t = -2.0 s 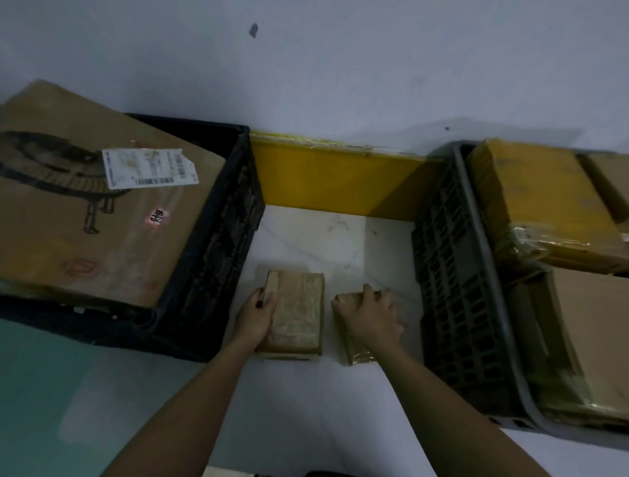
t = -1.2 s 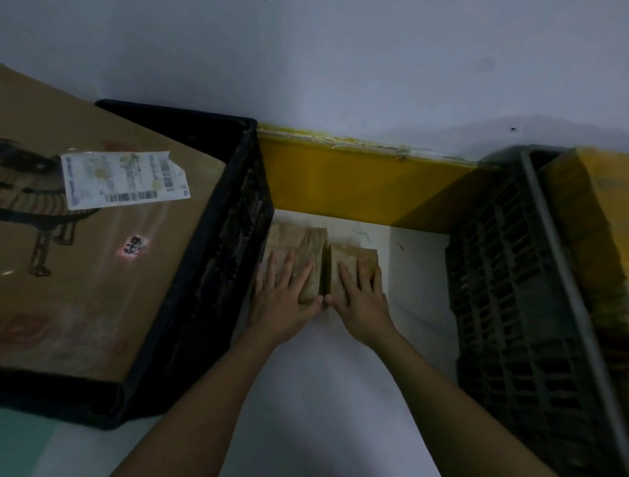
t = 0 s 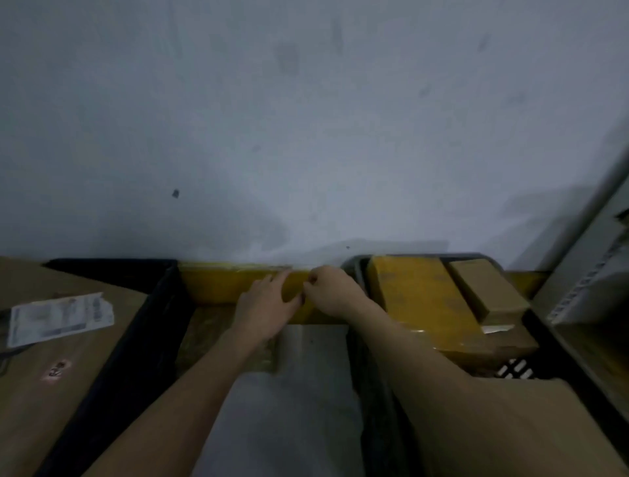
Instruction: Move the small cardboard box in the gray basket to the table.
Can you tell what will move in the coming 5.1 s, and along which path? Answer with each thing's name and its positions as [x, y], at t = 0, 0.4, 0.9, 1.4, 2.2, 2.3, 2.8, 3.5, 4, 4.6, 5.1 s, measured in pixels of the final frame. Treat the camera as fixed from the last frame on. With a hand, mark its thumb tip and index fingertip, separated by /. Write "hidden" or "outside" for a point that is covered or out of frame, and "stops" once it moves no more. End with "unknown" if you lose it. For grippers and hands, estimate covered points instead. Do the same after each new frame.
yellow taped box: [425, 303] [425, 303] [412, 303] [416, 305] [322, 243] [293, 258] [205, 372] [186, 440] [177, 425] [175, 426] [178, 421]
small plain cardboard box: [488, 290] [488, 290] [469, 284] [470, 286] [417, 225] [387, 229] [286, 310] [282, 414] [249, 345] [197, 311] [198, 315]
left hand: [303, 291]/[291, 267] [422, 292]/[393, 264] [455, 324]/[380, 286] [452, 323]/[391, 296] [349, 259]/[276, 235] [311, 275]/[239, 251] [212, 393]/[139, 362] [180, 469]/[161, 417] [215, 447]/[207, 426] [212, 431]/[202, 395] [213, 434]/[205, 401]
right hand: [305, 283]/[311, 294] [452, 273]/[447, 275] [480, 314]/[497, 283] [475, 313]/[490, 289] [428, 256]/[447, 220] [392, 261]/[413, 225] [272, 352]/[297, 309] [262, 457]/[289, 410] [228, 382]/[258, 347] [187, 338]/[200, 312] [204, 343]/[220, 322]

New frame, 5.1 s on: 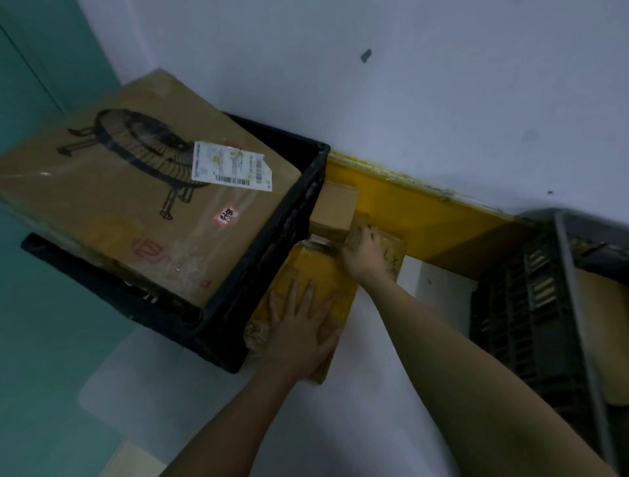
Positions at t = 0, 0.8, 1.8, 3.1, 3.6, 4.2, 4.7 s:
yellow taped box: [305, 303] [308, 325] stops
medium box with taped edges: outside outside outside outside outside [432, 333] [391, 396]
thin flat cardboard box: outside outside outside outside outside outside [485, 364]
left hand: [337, 330]/[331, 297] [439, 300]/[438, 279] outside outside/[571, 254] outside/[555, 249] [437, 316]/[379, 291] [374, 377]/[356, 367]
right hand: [341, 242]/[357, 227] [468, 288]/[468, 299] outside outside outside outside [494, 424]/[508, 375]

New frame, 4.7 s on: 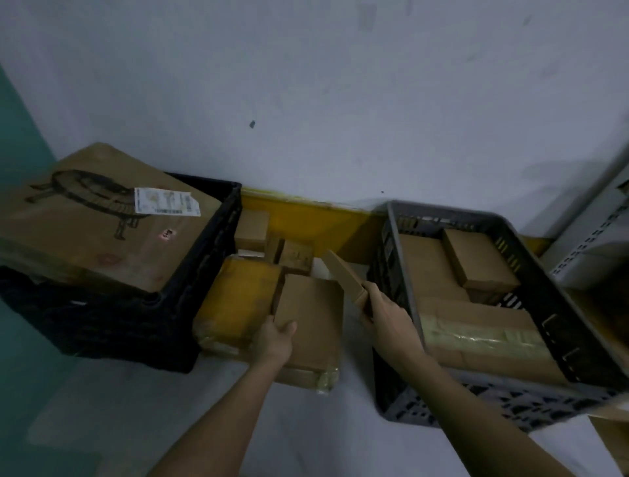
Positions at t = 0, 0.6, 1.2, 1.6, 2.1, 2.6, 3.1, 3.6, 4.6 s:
yellow taped box: [239, 303] [239, 303] [239, 303] [240, 304] [245, 327] stops
medium box with taped edges: [308, 329] [310, 339] [303, 317] stops
thin flat cardboard box: [348, 280] [349, 289] [345, 298] [316, 290] [244, 289] [238, 293] [244, 292] [228, 295] [228, 295]
left hand: [294, 320]/[283, 322] [304, 361]/[299, 326] [289, 352]/[305, 322] [246, 336]/[236, 311] [205, 340]/[194, 308] [213, 345]/[211, 313] [222, 327]/[218, 294] [317, 250]/[309, 253] [475, 268]/[457, 269]
right hand: [359, 312]/[361, 283] [362, 324]/[364, 297] [356, 328]/[355, 300] [310, 320]/[313, 288] [224, 327]/[223, 299] [232, 325]/[250, 300] [254, 301]/[264, 289] [348, 244]/[354, 257] [499, 283]/[494, 271]

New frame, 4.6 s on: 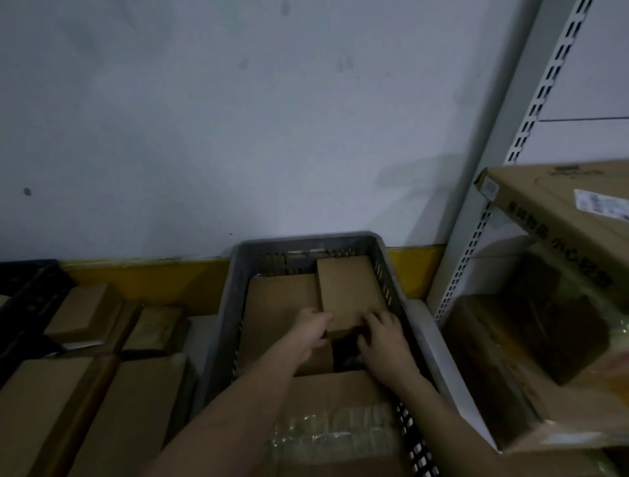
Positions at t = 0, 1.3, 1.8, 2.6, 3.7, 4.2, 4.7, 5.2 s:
plain cardboard mailer box: [350, 292] [270, 280] [273, 282] [205, 269] [6, 416] outside [3, 416] [5, 426]
cardboard box with black print: hidden [350, 298] [353, 298] [303, 239] [112, 400] [88, 434] [101, 420] [109, 421]
left hand: [334, 315]/[323, 315] [238, 306]/[237, 300] [241, 309]/[237, 301] [169, 305]/[156, 280] outside outside/[17, 436] outside/[9, 428] outside/[16, 409]
right hand: [361, 332]/[361, 312] [359, 307]/[361, 323] [357, 300]/[369, 317] [318, 272]/[340, 261] [103, 423]/[139, 417] outside/[106, 415] outside/[87, 434] [49, 452]/[81, 400]

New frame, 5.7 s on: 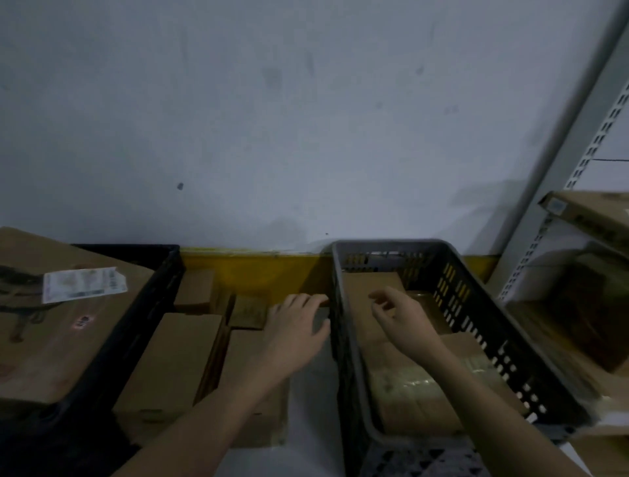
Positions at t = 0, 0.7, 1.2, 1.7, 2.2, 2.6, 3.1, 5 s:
large box with tape stripe and red print: [437, 386] [438, 384] [459, 358] [475, 319] [421, 227] [356, 212] [277, 256] [139, 321]
large brown box with white label: [370, 305] [370, 305] [370, 305] [370, 305] [370, 305] [370, 305] [380, 321] [398, 251]
left hand: [329, 314]/[328, 292] [424, 356]/[399, 344] [454, 330]/[421, 317] [451, 273]/[423, 269] [385, 195]/[361, 211] [337, 202]/[302, 180] [267, 253]/[230, 237] [127, 305]/[93, 266]
right hand: [373, 304]/[369, 298] [469, 348]/[468, 326] [473, 304]/[471, 284] [509, 236]/[492, 252] [479, 197]/[474, 199] [398, 186]/[390, 176] [394, 306]/[411, 299] [455, 294]/[477, 294]

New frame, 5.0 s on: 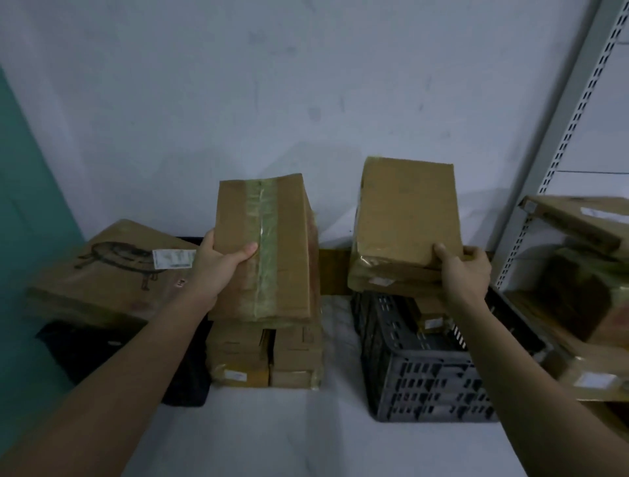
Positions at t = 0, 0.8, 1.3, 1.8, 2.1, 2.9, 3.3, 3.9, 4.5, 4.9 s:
large box with tape stripe and red print: [265, 249] [199, 417] [163, 421] [134, 424] [147, 416] [163, 416] [163, 416] hidden hidden hidden
large brown box with white label: [407, 224] [345, 367] [325, 429] [309, 432] [309, 433] [308, 415] [308, 415] hidden hidden hidden
small taped box with white label: [430, 313] [430, 313] [430, 313] [430, 313] [430, 313] [430, 313] [430, 313] [430, 313] [425, 304] [417, 307]
left hand: [257, 241]/[229, 225] [181, 396]/[140, 413] unknown
right hand: [440, 240]/[456, 246] [399, 357]/[408, 355] [359, 391]/[363, 382] [342, 393]/[333, 368] outside/[273, 409] [326, 386]/[322, 376] [397, 334]/[400, 345] [433, 287]/[434, 294] [435, 307]/[441, 300] [426, 312]/[433, 313]

